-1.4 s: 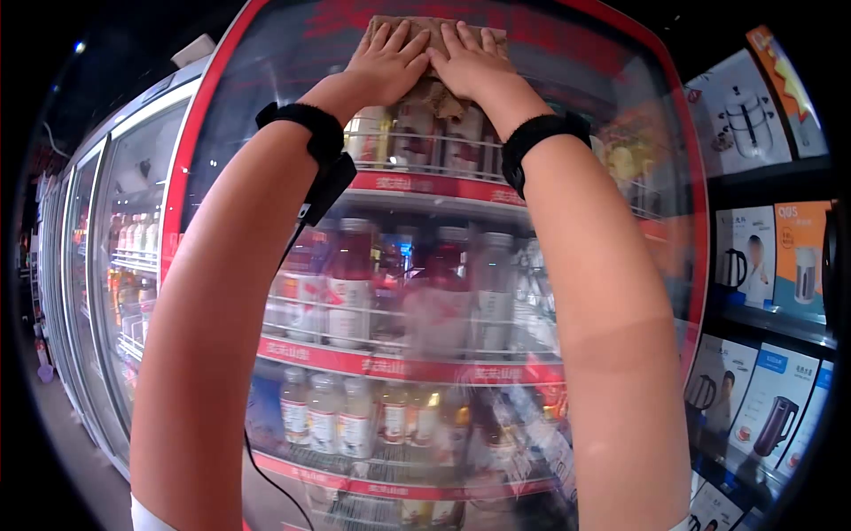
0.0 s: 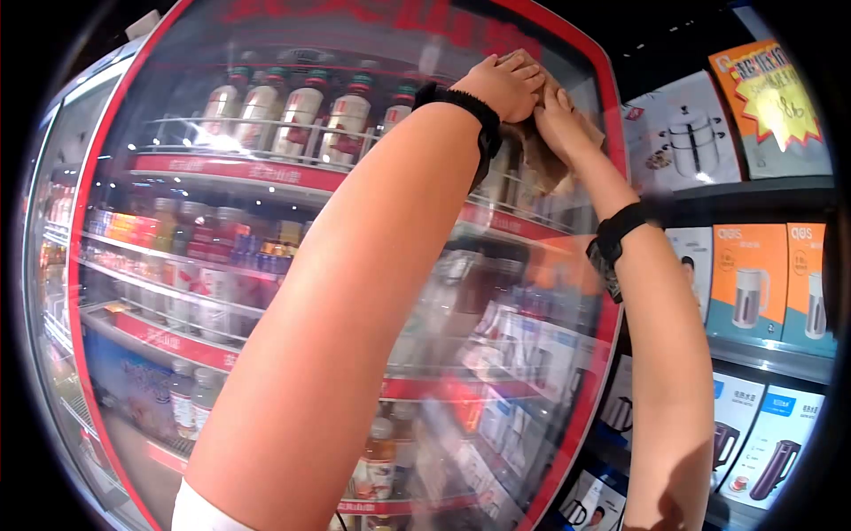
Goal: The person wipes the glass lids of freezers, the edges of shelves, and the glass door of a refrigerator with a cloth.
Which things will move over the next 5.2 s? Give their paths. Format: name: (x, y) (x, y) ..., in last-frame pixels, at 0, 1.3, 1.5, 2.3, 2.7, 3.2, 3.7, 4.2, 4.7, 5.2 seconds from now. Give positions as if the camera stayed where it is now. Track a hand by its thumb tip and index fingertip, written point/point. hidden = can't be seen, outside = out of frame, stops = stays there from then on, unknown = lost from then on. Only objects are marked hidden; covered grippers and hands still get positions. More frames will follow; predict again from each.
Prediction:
brown cleaning cloth: (548, 122) (142, 97) (130, 129) (531, 190) (621, 291) (462, 309) (134, 190) (105, 369) (104, 184) (113, 357)
left hand: (531, 95)/(539, 72) (119, 99)/(127, 74) (110, 130)/(116, 99) (521, 178)/(527, 137) (618, 281)/(626, 248) (446, 324)/(442, 261) (119, 195)/(123, 153) (97, 375)/(88, 331) (91, 188)/(95, 150) (113, 366)/(100, 313)
right hand: (527, 98)/(544, 74) (127, 94)/(144, 64) (117, 129)/(129, 93) (522, 179)/(535, 139) (615, 288)/(625, 254) (462, 319)/(457, 262) (126, 189)/(127, 149) (104, 372)/(95, 332) (102, 185)/(105, 146) (117, 364)/(106, 317)

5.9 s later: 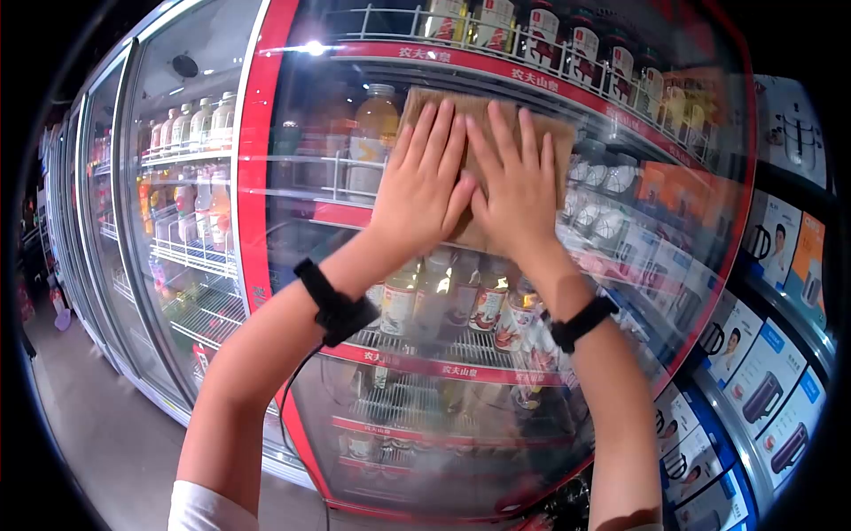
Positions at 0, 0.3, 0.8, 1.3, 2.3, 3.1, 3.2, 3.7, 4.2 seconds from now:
brown cleaning cloth: (481, 170) (525, 180) (570, 192) (634, 177) hidden (709, 192) (715, 201) (712, 262) (706, 300)
left hand: (473, 174)/(460, 115) (519, 179)/(507, 118) (555, 198)/(564, 148) (631, 184)/(642, 137) unknown
right hand: (471, 176)/(471, 118) (514, 177)/(519, 120) (559, 190)/(578, 138) (631, 171)/(646, 129) unknown

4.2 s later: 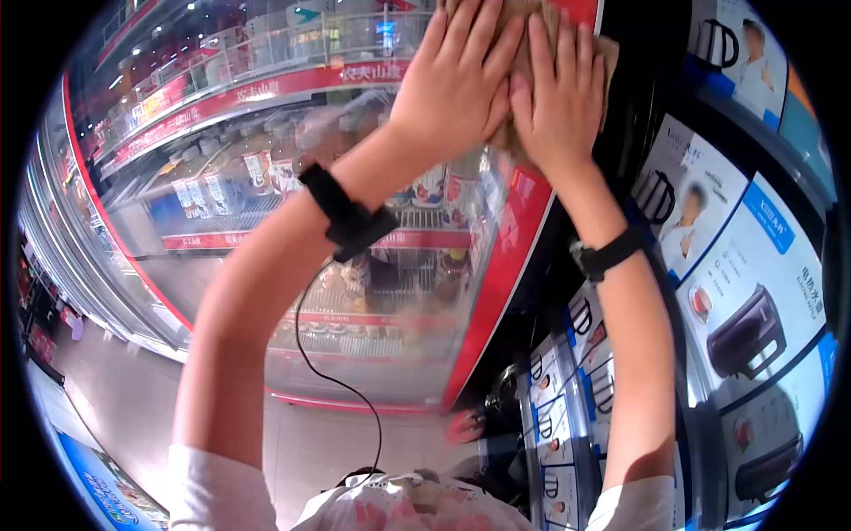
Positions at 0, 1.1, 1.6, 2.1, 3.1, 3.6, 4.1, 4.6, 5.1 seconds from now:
brown cleaning cloth: (525, 80) (383, 226) (293, 70) (231, 157) (124, 180) (184, 294) (107, 394) (98, 463) (105, 497)
left hand: (511, 82)/(514, 17) (372, 236)/(361, 191) (282, 80)/(266, 36) (225, 168)/(209, 126) (124, 187)/(114, 163) (186, 302)/(181, 284) (102, 389)/(95, 379) (91, 443)/(77, 438) unknown
right hand: (515, 75)/(533, 19) (369, 236)/(369, 189) (282, 76)/(267, 27) (228, 160)/(213, 120) (124, 184)/(114, 159) (178, 295)/(172, 280) (105, 387)/(103, 380) (93, 448)/(98, 455) (99, 497)/(107, 504)

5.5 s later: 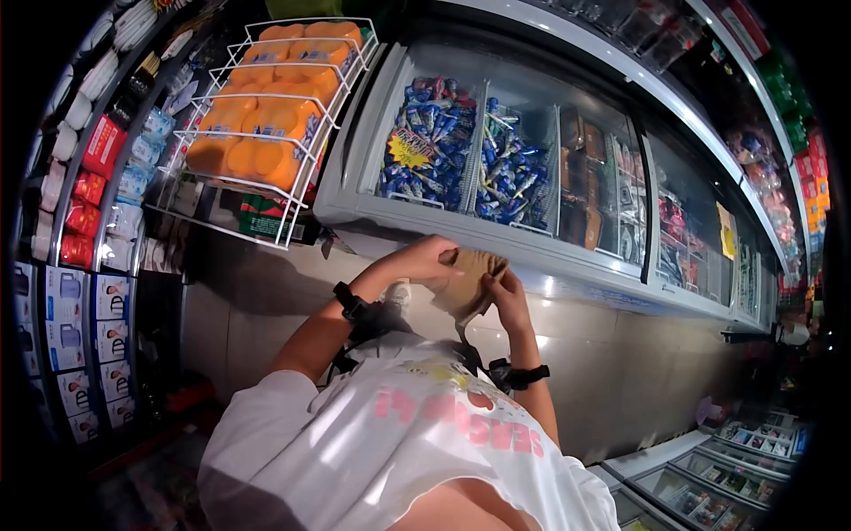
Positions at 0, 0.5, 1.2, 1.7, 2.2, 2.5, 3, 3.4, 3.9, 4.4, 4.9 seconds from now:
brown cleaning cloth: (465, 283) (473, 184) (466, 156) (470, 168) (480, 132) (488, 199) (530, 122) (529, 133) (540, 210) (560, 226) (586, 169)
left hand: (464, 271)/(455, 259) (471, 193)/(477, 170) (471, 149)/(473, 132) (480, 173)/(474, 148) (492, 133)/(486, 113) (500, 208)/(496, 179) (544, 120)/(534, 104) (545, 130)/(534, 111) (553, 214)/(545, 186) (574, 236)/(566, 205) (599, 170)/(582, 146)
right hand: (488, 272)/(485, 261) (482, 190)/(488, 165) (471, 158)/(474, 136) (476, 176)/(477, 153) (485, 140)/(489, 118) (490, 214)/(499, 186) (535, 125)/(537, 106) (536, 130)/(536, 113) (544, 215)/(549, 189) (566, 234)/(570, 209) (592, 169)/(592, 149)

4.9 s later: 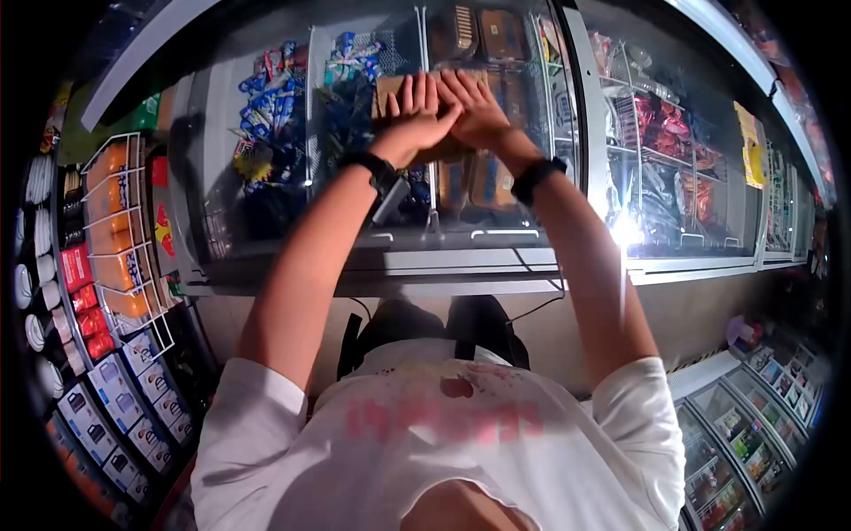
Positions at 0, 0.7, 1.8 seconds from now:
brown cleaning cloth: (433, 113) (444, 146) (419, 156)
left hand: (459, 106)/(427, 73) (469, 145)/(441, 107) (427, 157)/(411, 120)
right hand: (444, 109)/(435, 76) (457, 145)/(450, 111) (415, 157)/(419, 120)

